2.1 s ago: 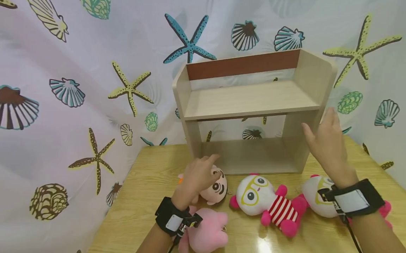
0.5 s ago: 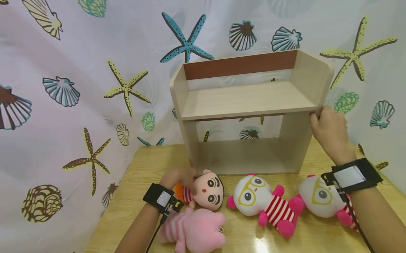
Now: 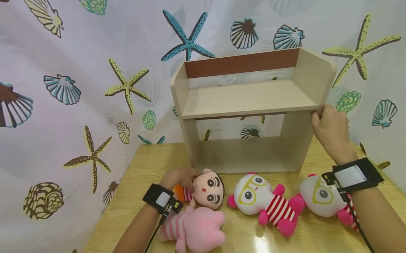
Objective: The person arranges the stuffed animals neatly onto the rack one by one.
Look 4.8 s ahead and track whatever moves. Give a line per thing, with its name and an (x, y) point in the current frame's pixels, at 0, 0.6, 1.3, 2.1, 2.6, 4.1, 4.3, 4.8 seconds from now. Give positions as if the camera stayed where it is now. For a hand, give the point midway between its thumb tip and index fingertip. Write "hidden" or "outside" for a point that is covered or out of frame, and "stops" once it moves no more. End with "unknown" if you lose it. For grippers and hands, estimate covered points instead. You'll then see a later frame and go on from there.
boy plush doll with orange shorts: (201, 190) (216, 167) (215, 145) (213, 139) stops
left hand: (199, 184) (212, 167) (216, 148) (213, 138) (211, 138) (213, 139) (217, 140) (220, 151)

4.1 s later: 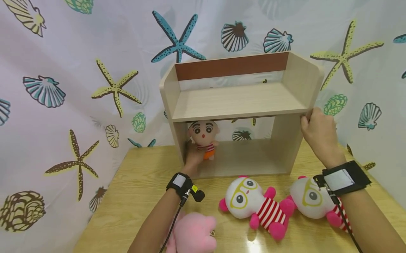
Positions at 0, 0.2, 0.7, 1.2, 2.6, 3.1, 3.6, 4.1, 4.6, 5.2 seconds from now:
pink frog plush: (191, 233) (191, 233) (191, 233) (191, 233) (188, 226) (189, 217) (193, 207) (194, 201) (200, 188) (211, 163)
left hand: (205, 142) (209, 143) (211, 153) (209, 184) (202, 229) (210, 218) (201, 200) (193, 195) (195, 182) (211, 159)

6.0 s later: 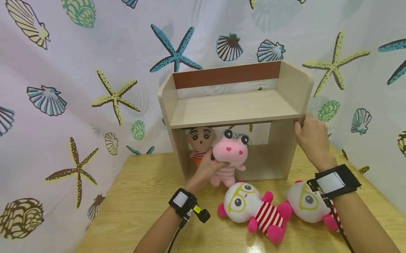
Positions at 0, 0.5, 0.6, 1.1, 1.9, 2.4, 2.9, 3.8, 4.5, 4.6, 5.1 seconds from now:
pink frog plush: (228, 157) (237, 150) (239, 150) (248, 148) (254, 145) (255, 145) (254, 143) (257, 142) (254, 142) stops
left hand: (229, 153) (238, 147) (241, 147) (247, 144) (256, 142) (256, 141) (251, 140) (256, 140) (247, 138) (246, 138) (243, 136)

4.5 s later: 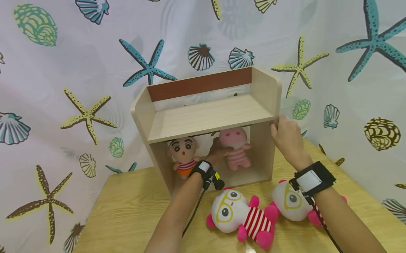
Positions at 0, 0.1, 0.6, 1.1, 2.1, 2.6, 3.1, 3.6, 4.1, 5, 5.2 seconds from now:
panda plush with yellow glasses: (244, 216) (244, 216) (244, 216) (244, 216) (244, 216) (244, 216) (244, 216) (244, 216) (244, 216) (241, 219) (232, 208)
left hand: (228, 143) (228, 143) (225, 142) (218, 143) (175, 156) (155, 145) (157, 146) stops
right hand: (273, 124) (273, 124) (273, 124) (273, 123) (271, 125) (271, 125) (270, 127) (255, 160) (244, 196) (239, 212) (229, 202)

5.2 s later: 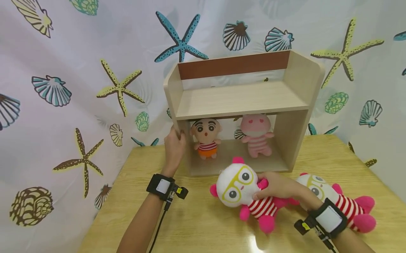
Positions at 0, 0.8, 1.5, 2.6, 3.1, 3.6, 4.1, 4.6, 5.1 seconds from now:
panda plush with yellow glasses: (252, 195) (241, 95) (216, 72) (203, 70) (199, 70) stops
right hand: (251, 188) (243, 100) (217, 77) (205, 75) (200, 75) (203, 74) (214, 77) (226, 80) (242, 104)

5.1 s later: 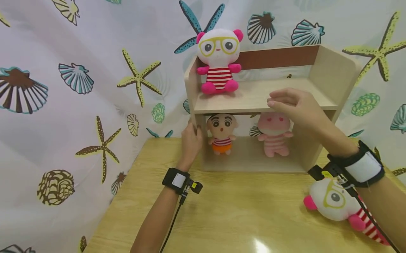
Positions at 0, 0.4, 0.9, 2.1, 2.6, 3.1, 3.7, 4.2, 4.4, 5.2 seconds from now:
panda plush with yellow glasses: (346, 208) (346, 208) (346, 208) hidden hidden hidden (334, 169) (342, 136) (350, 121) (331, 75)
right hand: (266, 101) (281, 127) (303, 154) unknown

